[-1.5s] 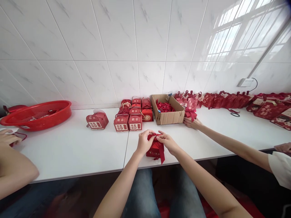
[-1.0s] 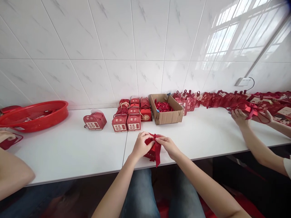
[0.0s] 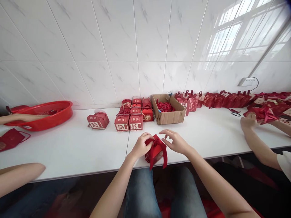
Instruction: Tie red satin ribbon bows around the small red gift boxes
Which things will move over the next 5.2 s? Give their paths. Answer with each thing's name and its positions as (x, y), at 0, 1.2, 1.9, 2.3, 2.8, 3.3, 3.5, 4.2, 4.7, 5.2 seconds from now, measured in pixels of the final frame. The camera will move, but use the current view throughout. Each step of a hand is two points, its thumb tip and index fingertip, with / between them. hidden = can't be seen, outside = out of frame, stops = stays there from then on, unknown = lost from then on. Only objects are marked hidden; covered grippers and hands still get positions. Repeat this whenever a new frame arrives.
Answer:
red satin ribbon bow: (156, 141) (153, 143) (154, 142) (156, 143) (155, 142) (155, 144) (155, 142) (154, 147) stops
left hand: (152, 141)/(155, 141) (150, 141)/(155, 140) (151, 142)/(155, 141) (153, 144)/(155, 144) (153, 145)/(154, 144) (152, 146)/(152, 145) (153, 146)/(152, 145) (156, 142)/(151, 144) (157, 147)/(149, 147) (158, 150)/(149, 147)
right hand: (164, 140)/(159, 136) (162, 145)/(155, 143) (158, 141)/(165, 145) (157, 144)/(161, 145) (157, 140)/(160, 143) (158, 143)/(166, 148) (156, 140)/(165, 146) (156, 145)/(165, 149) stops

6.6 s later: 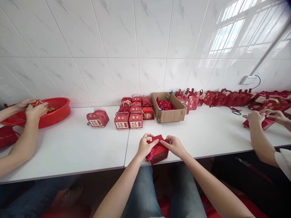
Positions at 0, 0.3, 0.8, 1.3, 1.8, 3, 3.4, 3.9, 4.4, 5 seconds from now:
red gift box with round gold emblem: (158, 151) (158, 151) (158, 152) (158, 151) (157, 149) (179, 136) (182, 131) (190, 116) stops
red satin ribbon bow: (157, 144) (158, 144) (158, 144) (157, 142) (157, 143) (180, 132) (184, 127) (191, 112) stops
left hand: (157, 140)/(149, 145) (157, 140)/(150, 146) (158, 142)/(150, 147) (155, 137)/(150, 145) (140, 149)/(139, 146) (165, 162)/(172, 148) (166, 163)/(171, 148) (167, 162)/(171, 148) (169, 162)/(170, 148) (156, 145)/(146, 138)
right hand: (161, 141)/(168, 145) (160, 146)/(167, 144) (163, 139)/(167, 145) (162, 143)/(167, 143) (168, 160)/(170, 142) (176, 147)/(189, 138) (181, 136)/(193, 125) (184, 122)/(193, 121) (184, 124)/(184, 122) (185, 129)/(186, 124)

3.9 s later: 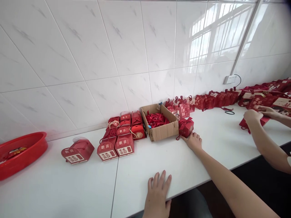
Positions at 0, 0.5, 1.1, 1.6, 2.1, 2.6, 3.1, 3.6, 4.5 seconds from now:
red gift box with double-happiness panel: (78, 152) (78, 152) (78, 152) (78, 152) (78, 152) (79, 152) (76, 154) (74, 164) (75, 171)
left hand: (170, 200)/(171, 177) (172, 201)/(170, 176) (153, 177)/(140, 166) (122, 171)/(109, 168) (97, 167)/(82, 171) (89, 156)/(61, 166) (89, 157)/(66, 168) (87, 168)/(62, 178) (90, 177)/(61, 189)
right hand: (181, 136)/(191, 132) (181, 139)/(180, 135) (183, 145)/(184, 138) (184, 146)/(184, 139) (184, 146)/(184, 139) (183, 144)/(184, 139) (183, 145)/(184, 139) (188, 145)/(190, 141) (180, 147)/(186, 135)

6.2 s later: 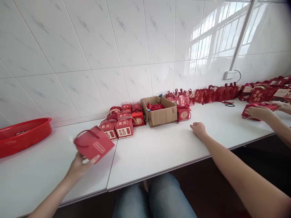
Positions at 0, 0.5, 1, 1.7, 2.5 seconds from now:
red gift box with double-happiness panel: (94, 145) (150, 133) (150, 135) (150, 132) (148, 127)
left hand: (100, 154)/(94, 148) (149, 144)/(144, 130) (147, 148)/(144, 130) (147, 145)/(142, 129) (136, 100)/(140, 104)
right hand: (189, 125)/(190, 126) (183, 116)/(189, 121) (146, 106)/(148, 107) (163, 83)/(164, 82) (156, 87)/(158, 87)

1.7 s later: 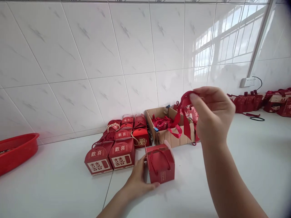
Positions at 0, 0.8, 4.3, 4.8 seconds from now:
long red satin ribbon: (186, 106) (183, 113) (166, 160) (197, 166)
left hand: (156, 187)/(148, 155) (143, 129)/(150, 138) unknown
right hand: (190, 97)/(191, 95) (180, 104)/(182, 104) (187, 102)/(186, 102) (194, 94)/(190, 98)

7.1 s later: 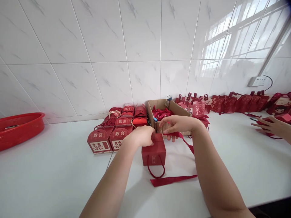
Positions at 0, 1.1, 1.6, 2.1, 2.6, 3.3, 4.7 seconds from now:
long red satin ribbon: (191, 148) (189, 147) (174, 151) (170, 147) (171, 149) stops
left hand: (150, 145)/(153, 141) (161, 134)/(160, 137) (151, 111)/(150, 118) (136, 129)/(137, 133) (133, 139)/(140, 137) (136, 140)/(140, 138) (139, 129)/(137, 132)
right hand: (163, 134)/(159, 131) (163, 135)/(156, 130) (157, 125)/(157, 128) (153, 127)/(158, 131) (152, 135)/(161, 133) (151, 135)/(159, 136) (148, 131)/(155, 134)

